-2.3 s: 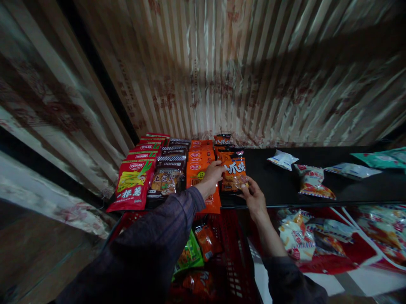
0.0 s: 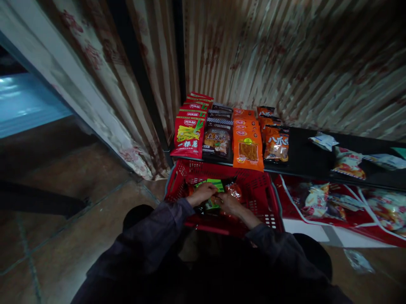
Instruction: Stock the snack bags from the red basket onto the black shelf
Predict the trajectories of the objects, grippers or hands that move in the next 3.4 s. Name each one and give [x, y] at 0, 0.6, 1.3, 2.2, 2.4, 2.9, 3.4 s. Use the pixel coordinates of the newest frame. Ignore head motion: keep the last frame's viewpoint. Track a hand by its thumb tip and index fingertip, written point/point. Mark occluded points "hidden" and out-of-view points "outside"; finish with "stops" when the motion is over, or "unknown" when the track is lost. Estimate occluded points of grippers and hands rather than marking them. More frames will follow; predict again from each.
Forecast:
left hand: [216, 192]/[219, 191] [195, 187]/[200, 185] [194, 186]/[198, 185] [190, 206]/[195, 204] [190, 206]/[194, 205] [190, 208]/[194, 204] [192, 204]/[196, 200]
right hand: [216, 200]/[213, 201] [204, 199]/[199, 201] [205, 200]/[201, 200] [201, 200]/[197, 202] [200, 199]/[195, 201] [199, 198]/[195, 202] [202, 195]/[197, 198]

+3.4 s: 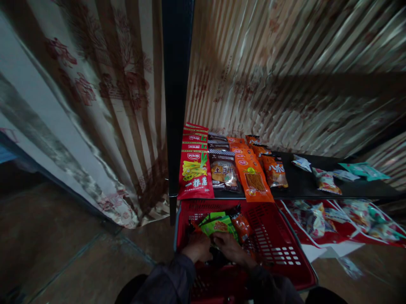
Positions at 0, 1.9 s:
orange and black snack bag: [216, 253] [203, 238]
green snack bag: [219, 226] [229, 230]
left hand: [208, 259]/[209, 249] [207, 238]/[203, 239]
right hand: [215, 240]/[210, 245] [237, 227]/[237, 223]

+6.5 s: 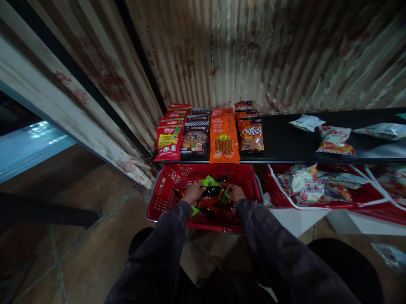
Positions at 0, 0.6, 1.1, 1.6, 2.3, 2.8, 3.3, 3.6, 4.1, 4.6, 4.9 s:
orange and black snack bag: [210, 198] [205, 198] [209, 197] [207, 199] [209, 191] [209, 187] [209, 192] [209, 190] [210, 180] [227, 144] [251, 131]
green snack bag: [216, 187] [219, 189] [219, 190] [219, 190] [220, 197] stops
left hand: [203, 188]/[204, 190] [197, 188]/[196, 190] [203, 187]/[200, 187] [199, 188]/[201, 188] [200, 178]/[200, 179] [203, 180]/[202, 180] [204, 180]/[203, 181] [204, 175]/[205, 177] [209, 173]/[208, 169] [224, 139]/[222, 139] [248, 126]/[244, 126]
right hand: [227, 191]/[225, 192] [226, 189]/[225, 189] [226, 191]/[226, 191] [227, 189]/[224, 189] [214, 180]/[212, 183] [211, 177]/[211, 183] unknown

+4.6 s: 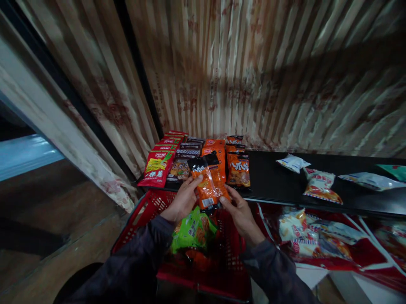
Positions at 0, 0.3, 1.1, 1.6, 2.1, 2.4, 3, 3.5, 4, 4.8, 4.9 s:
orange and black snack bag: [209, 181] [233, 170] [271, 166] [277, 164] [275, 158] [272, 160] [275, 161] [270, 160] [268, 162] [277, 186] [276, 190]
left hand: [205, 176]/[205, 174] [230, 165]/[227, 165] [269, 158]/[264, 157] [275, 155]/[269, 156] [267, 155]/[267, 155] [275, 155]/[268, 154] [278, 158]/[271, 156] [271, 151]/[266, 153] [268, 151]/[264, 153] [288, 180]/[279, 174] [289, 183]/[279, 178]
right hand: [220, 197]/[221, 186] [247, 185]/[245, 178] [284, 184]/[285, 186] [278, 184]/[283, 178] [283, 188]/[276, 180] [276, 190]/[268, 181] [284, 180]/[283, 173] [276, 181]/[281, 173] [275, 181]/[278, 174] [303, 175]/[299, 182] [303, 175]/[302, 186]

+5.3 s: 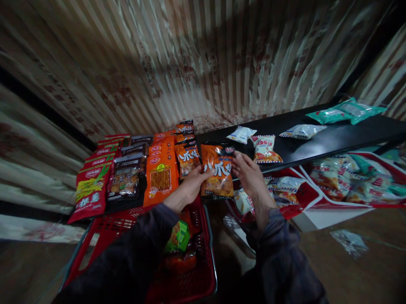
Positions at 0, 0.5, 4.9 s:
orange and black snack bag: [218, 171] [216, 147] [201, 136]
left hand: [218, 170]/[216, 166] [217, 146]/[217, 148] [199, 173]/[204, 164]
right hand: [236, 155]/[233, 156] [227, 162]/[228, 154] [196, 176]/[192, 170]

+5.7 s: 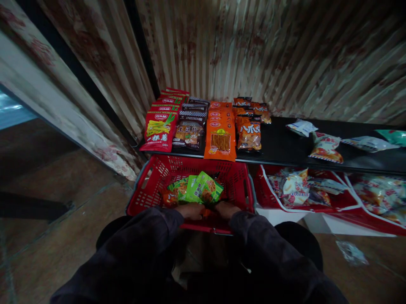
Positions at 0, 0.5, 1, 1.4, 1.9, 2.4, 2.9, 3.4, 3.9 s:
orange and black snack bag: [208, 212] [214, 191] [221, 179] [221, 180] [215, 183] [211, 177] [210, 175] [216, 162] [214, 167]
left hand: [199, 220]/[203, 214] [200, 186]/[203, 181] [204, 168]/[198, 172] [203, 167]/[200, 169] [195, 171]/[191, 175] [197, 160]/[191, 164] [187, 149]/[193, 155] [215, 173]/[212, 160] [212, 171]/[211, 165]
right hand: [218, 215]/[214, 214] [224, 188]/[217, 185] [231, 177]/[226, 172] [233, 179]/[232, 179] [228, 181]/[229, 183] [229, 180]/[225, 182] [228, 188]/[225, 190] [228, 181]/[224, 181] [233, 176]/[223, 175]

